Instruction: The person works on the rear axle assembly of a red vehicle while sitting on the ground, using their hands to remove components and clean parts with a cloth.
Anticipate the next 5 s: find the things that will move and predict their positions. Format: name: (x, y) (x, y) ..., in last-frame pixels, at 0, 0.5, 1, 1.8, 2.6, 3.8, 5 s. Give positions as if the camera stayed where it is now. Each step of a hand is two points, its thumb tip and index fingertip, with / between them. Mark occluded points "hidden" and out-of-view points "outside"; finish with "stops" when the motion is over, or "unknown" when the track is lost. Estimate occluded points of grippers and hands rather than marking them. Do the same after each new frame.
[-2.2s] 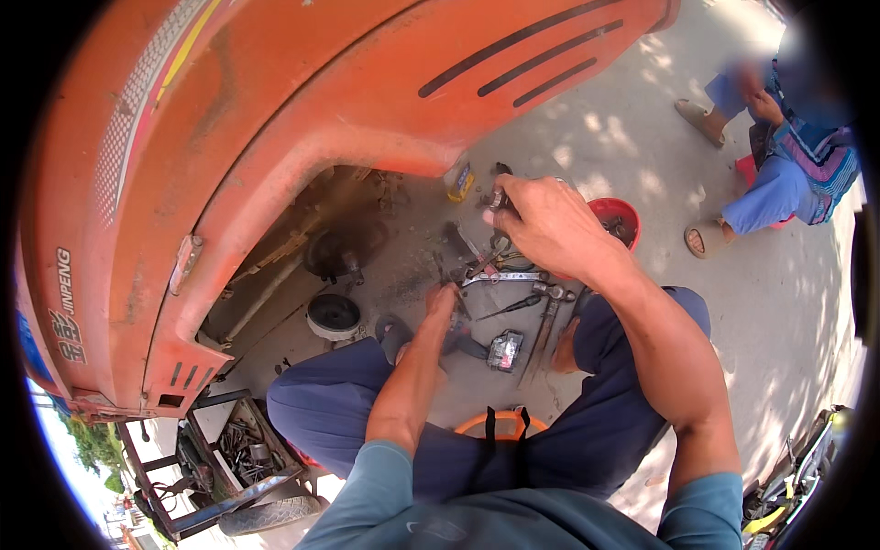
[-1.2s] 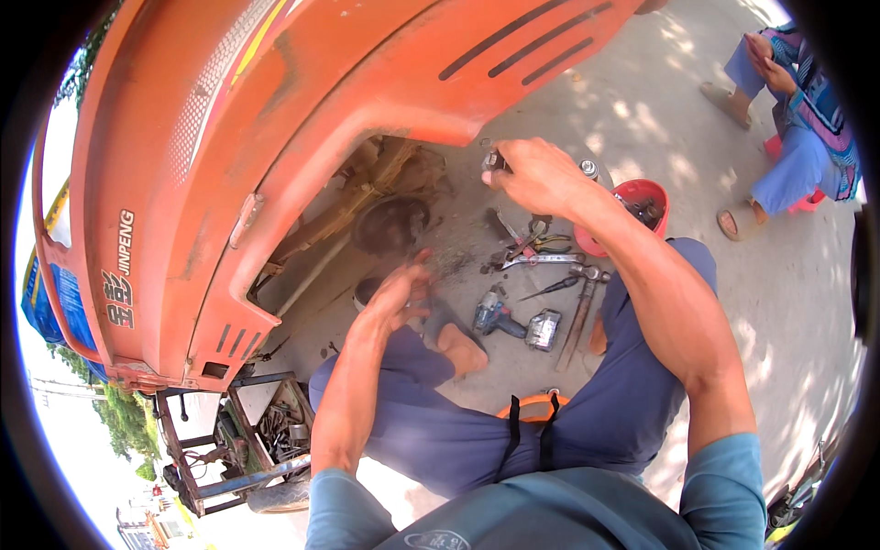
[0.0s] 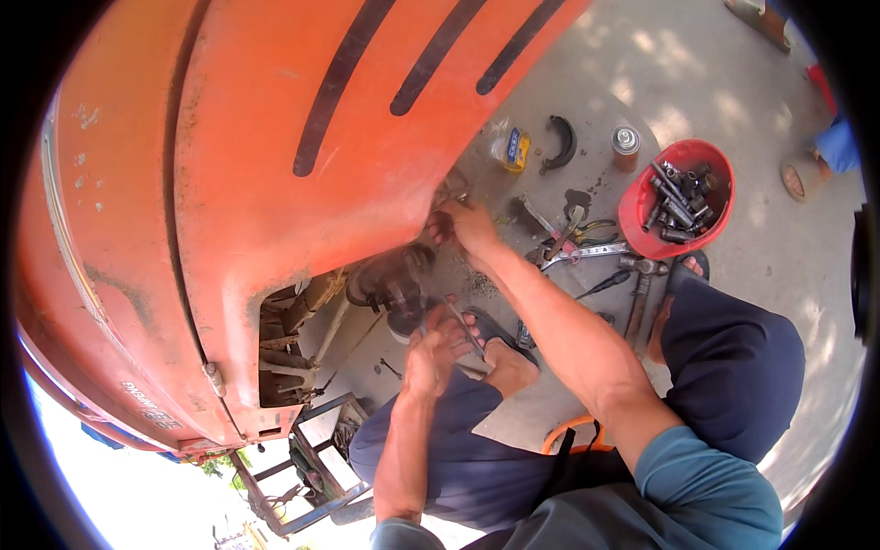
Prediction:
small metal brake cylinder: (440, 223) (443, 218) hidden hidden hidden (457, 237) (473, 221)
long thin metal tool: (465, 327) (466, 330) (475, 340) (508, 331) (438, 350) stops
left hand: (444, 338)/(454, 302) (446, 337)/(455, 302) (449, 330)/(455, 302) (488, 335)/(500, 317) (407, 291)/(421, 287) (390, 308)/(393, 296) (420, 299)/(418, 292)
right hand: (443, 202)/(435, 210) (433, 195)/(430, 210) (379, 242)/(379, 221) (428, 182)/(440, 175) (552, 294)/(566, 286) (449, 240)/(446, 224) (463, 229)/(461, 215)

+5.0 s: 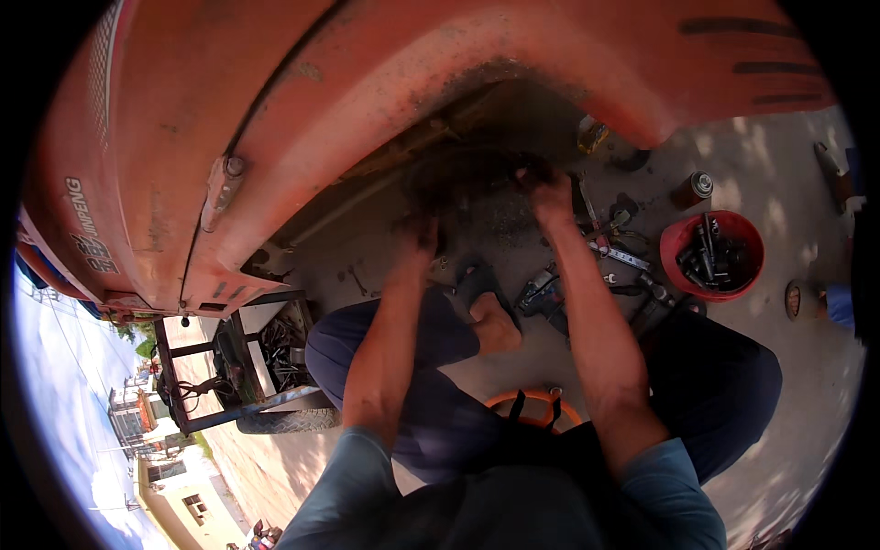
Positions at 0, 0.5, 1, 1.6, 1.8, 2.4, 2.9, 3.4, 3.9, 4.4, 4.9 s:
small metal brake cylinder: (533, 170) (535, 166) (497, 178) (482, 173) (480, 174) (482, 169) (494, 177) (482, 172) (482, 178) hidden hidden
left hand: (429, 218)/(428, 212) (413, 209)/(415, 202) (424, 205)/(430, 201) (389, 205)/(401, 194) (391, 206)/(401, 194) (383, 208)/(391, 200) (400, 207)/(410, 198) (392, 207)/(403, 194) (413, 197)/(429, 185) (443, 203)/(453, 199) (478, 199)/(478, 177)
right hand: (521, 172)/(524, 158) (524, 164)/(528, 158) (494, 173)/(495, 186) (479, 169)/(477, 186) (477, 170)/(478, 188) (472, 163)/(463, 193) (488, 174)/(483, 199) (478, 172)/(480, 190) (474, 182)/(477, 193) (598, 227)/(599, 237) (572, 244)/(578, 253)

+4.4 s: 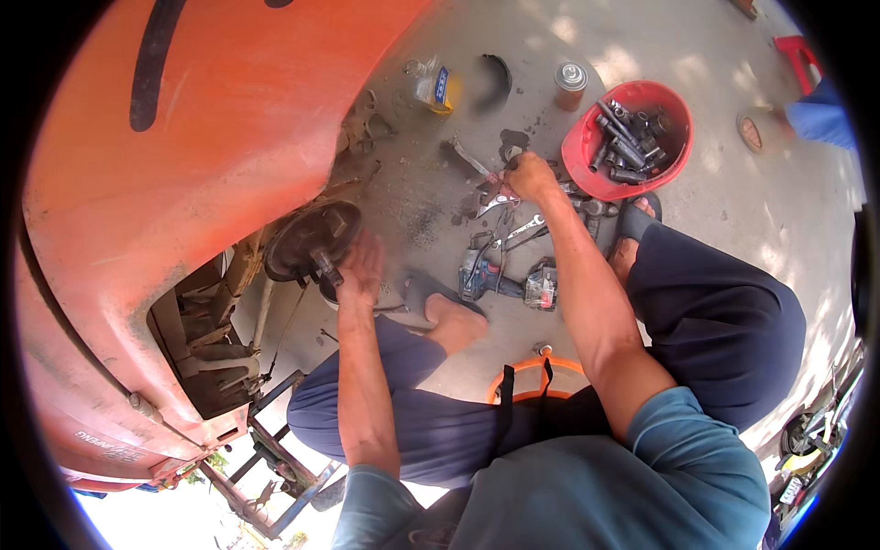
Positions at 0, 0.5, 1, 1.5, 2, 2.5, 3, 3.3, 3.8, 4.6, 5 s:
small silver wrench: (521, 230) (521, 230) (521, 230) (521, 230) (521, 230) (470, 200) (406, 166) (384, 155) (371, 171) hidden hidden
left hand: (349, 245)/(359, 233) (364, 232)/(360, 206) (375, 217)/(368, 193) (370, 228)/(368, 202) (371, 224)/(368, 200) (377, 220)/(369, 192) (371, 202)/(361, 177) (362, 228)/(351, 206) (316, 258)/(325, 223) (313, 252)/(333, 208) (321, 242)/(339, 201)
right hand: (501, 177)/(509, 184) (488, 206)/(502, 209) (528, 204)/(538, 200) (501, 251)/(514, 241) (528, 227)/(528, 220) (526, 245)/(526, 237) (446, 165)/(435, 157) (393, 164)/(382, 158) (376, 182)/(362, 176) (360, 165)/(363, 163) (367, 157)/(367, 143)

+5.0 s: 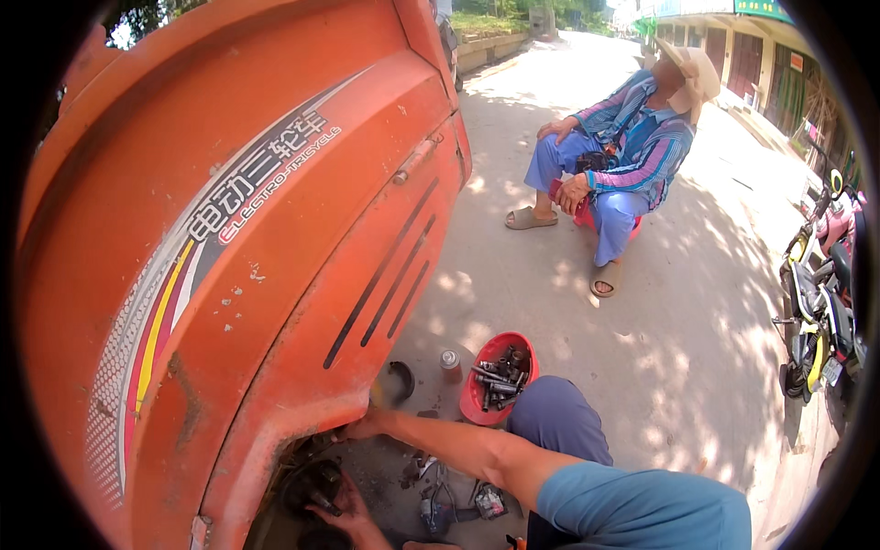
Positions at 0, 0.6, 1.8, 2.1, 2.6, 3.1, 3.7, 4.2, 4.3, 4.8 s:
left hand: (305, 504)/(312, 477) (312, 509)/(315, 480) (321, 498)/(339, 472) (329, 484)/(354, 473) (321, 472)/(338, 475) (306, 475)/(291, 477) (290, 453)/(286, 439) (282, 462)/(282, 446) (280, 459)/(280, 444) (286, 463)/(283, 454)
right hand: (333, 439)/(329, 431) (346, 432)/(350, 436) (310, 413)/(305, 408) (321, 416)/(317, 415) (320, 416)/(314, 415) (300, 453)/(283, 444) (314, 435)/(304, 424) (304, 451)/(297, 444) (306, 447)/(296, 438) (308, 455)/(312, 458)

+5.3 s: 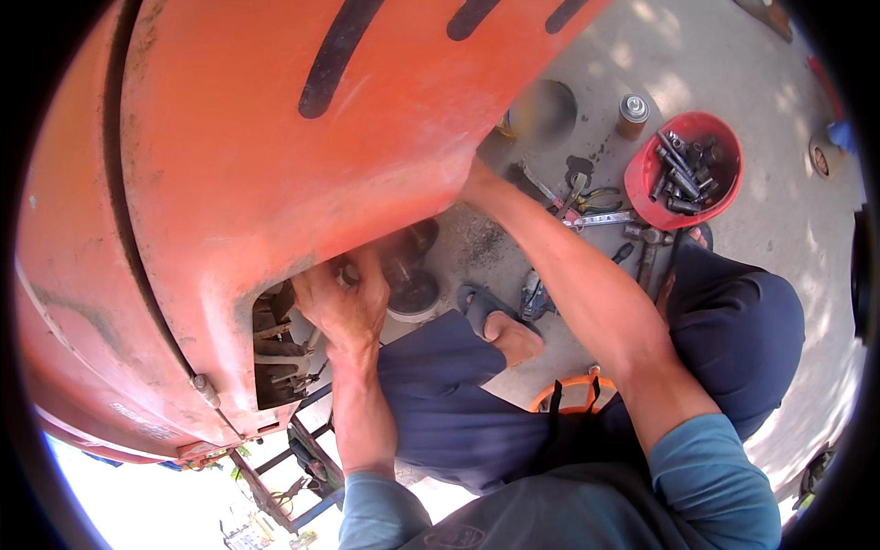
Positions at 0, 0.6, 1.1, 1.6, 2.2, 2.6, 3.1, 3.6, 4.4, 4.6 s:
left hand: (355, 237)/(333, 219) (375, 212)/(360, 196) (359, 228)/(352, 214) (360, 227)/(346, 214) (359, 223)/(346, 212) (355, 223)/(345, 216) (360, 214)/(350, 204) (363, 218)/(353, 208) (359, 226)/(343, 213) (359, 225)/(345, 212)
right hand: (411, 165)/(414, 173) (396, 162)/(375, 162) (447, 199)/(444, 193) (433, 203)/(417, 194) (441, 202)/(432, 195) (442, 207)/(450, 202) (435, 187)/(407, 179) (429, 188)/(409, 172) (443, 209)/(439, 209) (430, 201)/(448, 216)

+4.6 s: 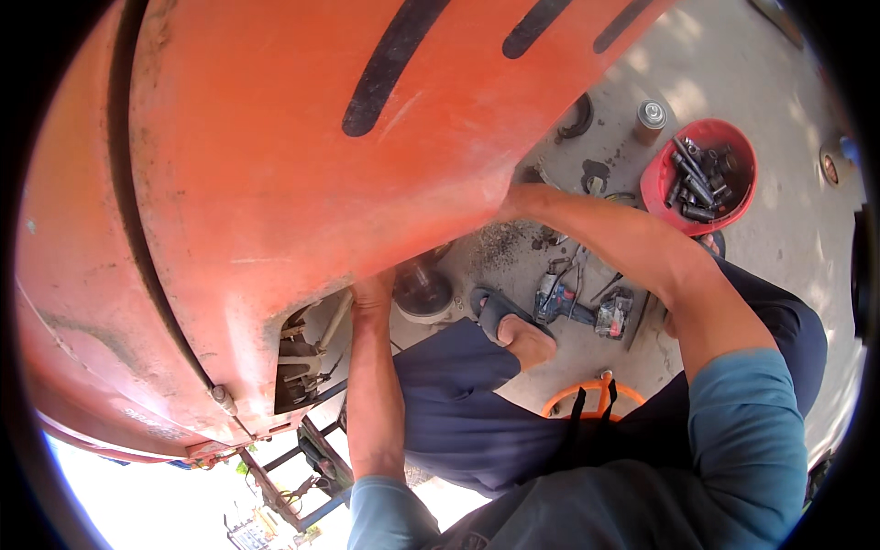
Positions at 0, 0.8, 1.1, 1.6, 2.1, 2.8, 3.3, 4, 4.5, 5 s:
small silver wrench: hidden hidden hidden hidden hidden hidden (454, 204) (455, 216) (462, 227) hidden
left hand: (375, 228)/(361, 215) (372, 226)/(360, 214) (363, 234)/(351, 221) (363, 239)/(353, 220) (358, 238)/(347, 224) (361, 243)/(353, 215) (365, 217)/(363, 208) (391, 229)/(390, 205) (405, 224)/(401, 196) (407, 227)/(405, 202)
right hand: (446, 204)/(463, 219) (453, 193)/(441, 182) (455, 209)/(447, 206) (457, 213)/(445, 209) (457, 216)/(448, 210) (455, 214)/(458, 210) (455, 211)/(453, 205) (463, 233)/(457, 221) (463, 237)/(457, 224) (460, 236)/(448, 225)

